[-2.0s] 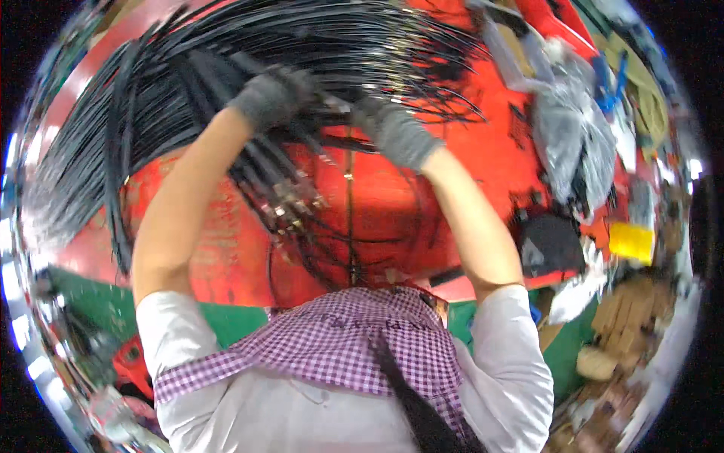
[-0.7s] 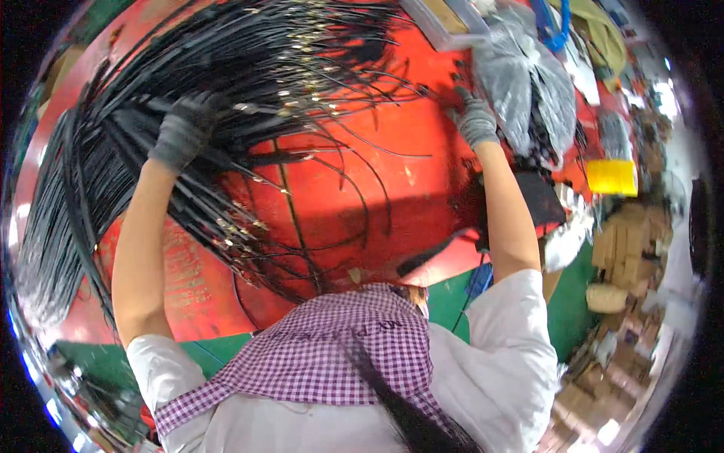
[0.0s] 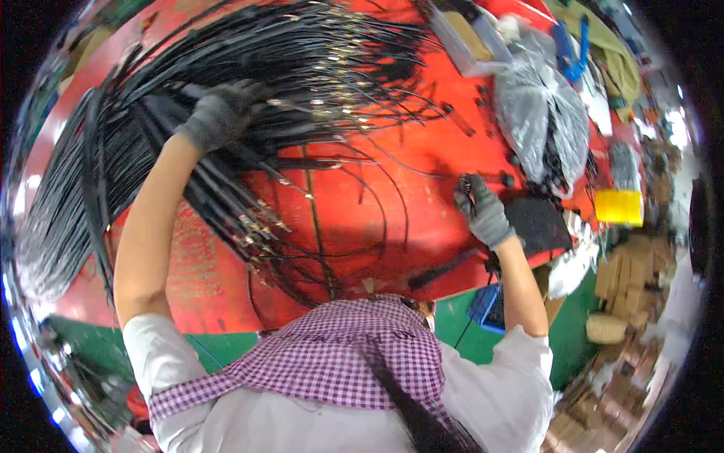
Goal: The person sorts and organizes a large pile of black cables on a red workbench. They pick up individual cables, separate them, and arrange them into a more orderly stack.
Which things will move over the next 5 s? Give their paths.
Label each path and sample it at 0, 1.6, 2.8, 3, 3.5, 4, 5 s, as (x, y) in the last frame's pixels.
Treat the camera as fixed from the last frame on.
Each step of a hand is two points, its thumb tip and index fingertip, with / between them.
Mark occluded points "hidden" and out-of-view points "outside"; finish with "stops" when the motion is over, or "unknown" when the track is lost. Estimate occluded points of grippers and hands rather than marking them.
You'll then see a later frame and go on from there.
black sleeved cable with metal terminals: (243, 100) (204, 43) (222, 86) (231, 98) (251, 106) (260, 108) (266, 97)
black spiral strain relief: (466, 186) (371, 138) (404, 137) (419, 153) (430, 162) (434, 168) (368, 136)
left hand: (257, 107)/(263, 92) (229, 42)/(232, 31) (274, 87)/(288, 59) (310, 117)/(325, 84) (365, 113)/(378, 105) (360, 108)/(367, 103) (293, 108)/(294, 94)
right hand: (461, 197)/(460, 186) (363, 144)/(368, 131) (408, 147)/(399, 132) (430, 148)/(404, 152) (436, 152)/(410, 160) (434, 140)/(403, 158) (361, 138)/(361, 124)

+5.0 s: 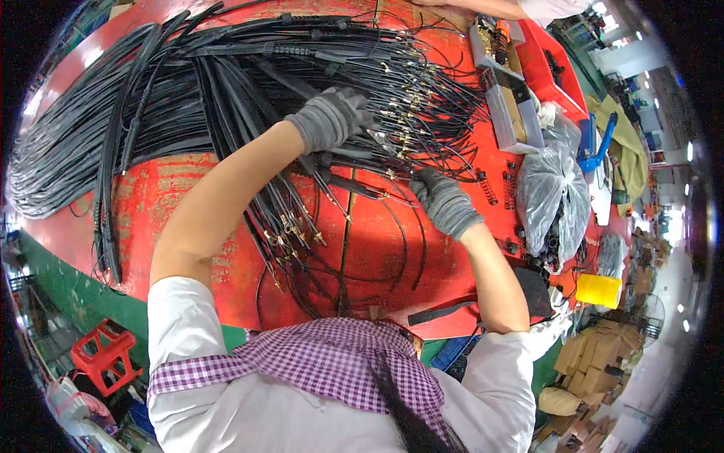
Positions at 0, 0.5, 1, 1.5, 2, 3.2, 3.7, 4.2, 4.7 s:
black sleeved cable with metal terminals: (339, 111) (333, 106) (314, 112) (305, 113) (302, 103) (295, 105) (302, 93) (297, 97) (273, 154)
black spiral strain relief: (421, 181) (403, 162) (365, 151) hidden hidden (331, 146) (334, 136) (334, 121) (310, 177)
left hand: (359, 131)/(363, 119) (356, 125)/(360, 116) (296, 99)/(306, 73) (252, 249)/(244, 234) (252, 260)/(249, 250) (243, 168)/(240, 151) (295, 77)/(301, 79) (304, 108)/(311, 89) (257, 144)/(268, 138)
right hand: (414, 181)/(415, 168) (399, 160)/(410, 146) (350, 144)/(350, 146) (317, 142)/(313, 125) (312, 121)/(325, 117) (315, 123)/(315, 137) (316, 114)/(314, 132) (330, 106)/(329, 120) (300, 175)/(299, 172)

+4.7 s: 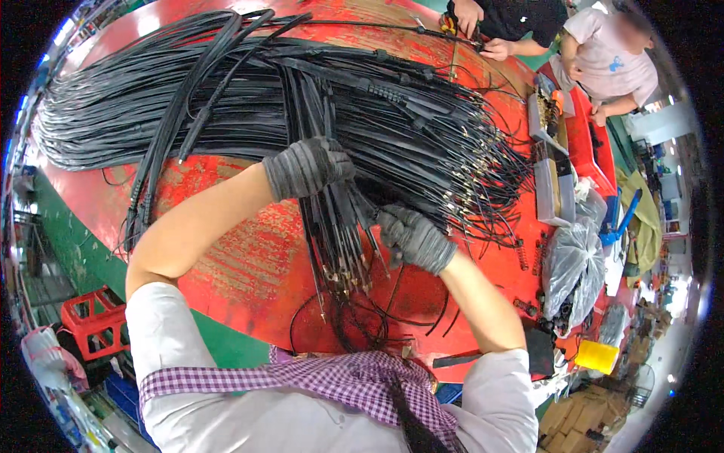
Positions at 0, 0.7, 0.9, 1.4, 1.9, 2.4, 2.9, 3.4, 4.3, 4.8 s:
black sleeved cable with metal terminals: (353, 193) (394, 157) (395, 156) (399, 150) (395, 153) (393, 156) (391, 155) (375, 127) (367, 144) (374, 138)
black spiral strain relief: (387, 224) (424, 184) (422, 178) (421, 169) (414, 171) (411, 173) (408, 167) (392, 138) (390, 158) (395, 150)
left hand: (338, 178)/(349, 175) (396, 167)/(399, 155) (398, 164)/(397, 155) (402, 162)/(399, 154) (397, 165)/(405, 159) (399, 168)/(404, 160) (398, 162)/(401, 154) (375, 134)/(385, 126) (369, 148)/(387, 140) (371, 142)/(390, 140)
right hand: (382, 222)/(373, 216) (427, 191)/(423, 191) (424, 188)/(434, 175) (420, 181)/(429, 161) (418, 183)/(425, 163) (415, 181)/(422, 163) (404, 175)/(417, 161) (394, 148)/(405, 139) (384, 144)/(377, 163) (398, 157)/(402, 140)

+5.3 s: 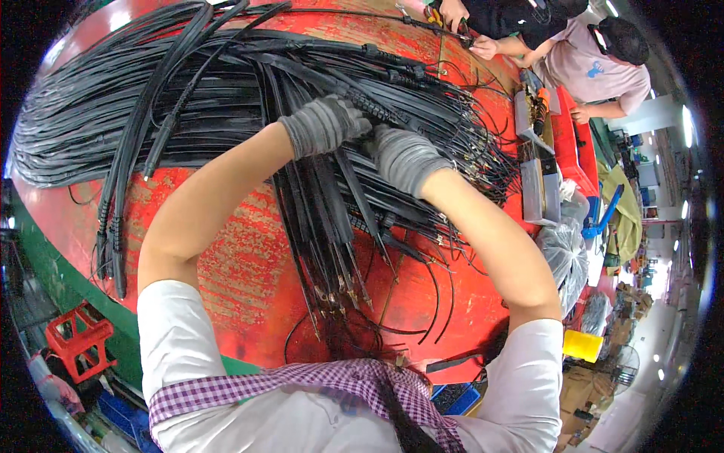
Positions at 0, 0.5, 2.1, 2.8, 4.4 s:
black spiral strain relief: (372, 138) (382, 143) (373, 149) (386, 144) (382, 138)
left hand: (352, 133)/(361, 126) (359, 134)/(370, 125) (353, 143)/(357, 133) (363, 131)/(362, 125) (350, 125)/(367, 112)
right hand: (370, 157)/(377, 142) (389, 167)/(400, 143) (374, 172)/(383, 160) (396, 159)/(402, 152) (401, 174)/(416, 160)

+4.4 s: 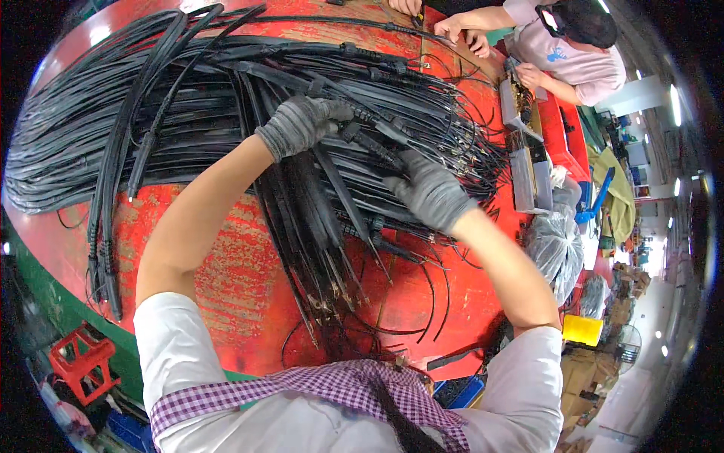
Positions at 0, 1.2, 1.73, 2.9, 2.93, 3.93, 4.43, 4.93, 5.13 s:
black sleeved cable with metal terminals: (330, 122) (335, 121) (354, 138) (400, 161) (393, 158) (398, 155) (399, 155) (412, 165) (411, 165)
black spiral strain relief: (366, 142) (372, 148) (388, 165) (359, 133) stops
left hand: (333, 128)/(350, 114) (340, 138)/(354, 115) (350, 140)/(373, 131) (426, 169)/(425, 163) (423, 168)/(424, 162) (433, 156)/(426, 157) (438, 154)/(431, 157) stops
right hand: (388, 177)/(403, 161) (383, 173)/(392, 170) (389, 184)/(386, 179) (477, 211)/(483, 202) (481, 211)/(493, 202) (520, 234)/(487, 210) (544, 239)/(488, 202) (515, 234)/(496, 213) (514, 230)/(502, 210)

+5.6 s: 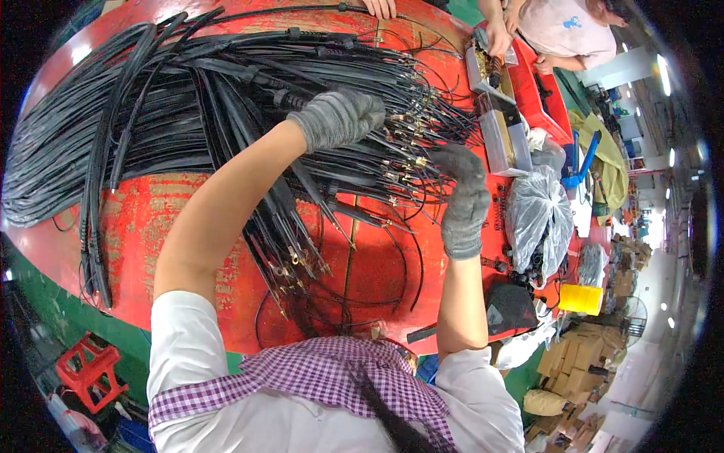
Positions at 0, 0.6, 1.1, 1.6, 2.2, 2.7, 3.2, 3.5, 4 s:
left hand: (376, 120)/(377, 115) (377, 123)/(377, 117) (380, 122)/(378, 116) (374, 137)/(374, 138) stops
right hand: (463, 169)/(446, 153) (456, 168)/(443, 149) (476, 172)/(434, 150) (472, 184)/(434, 154) (468, 178)/(425, 156) (456, 176)/(426, 153) (463, 177)/(423, 156) (465, 176)/(417, 157) (456, 173)/(414, 158)

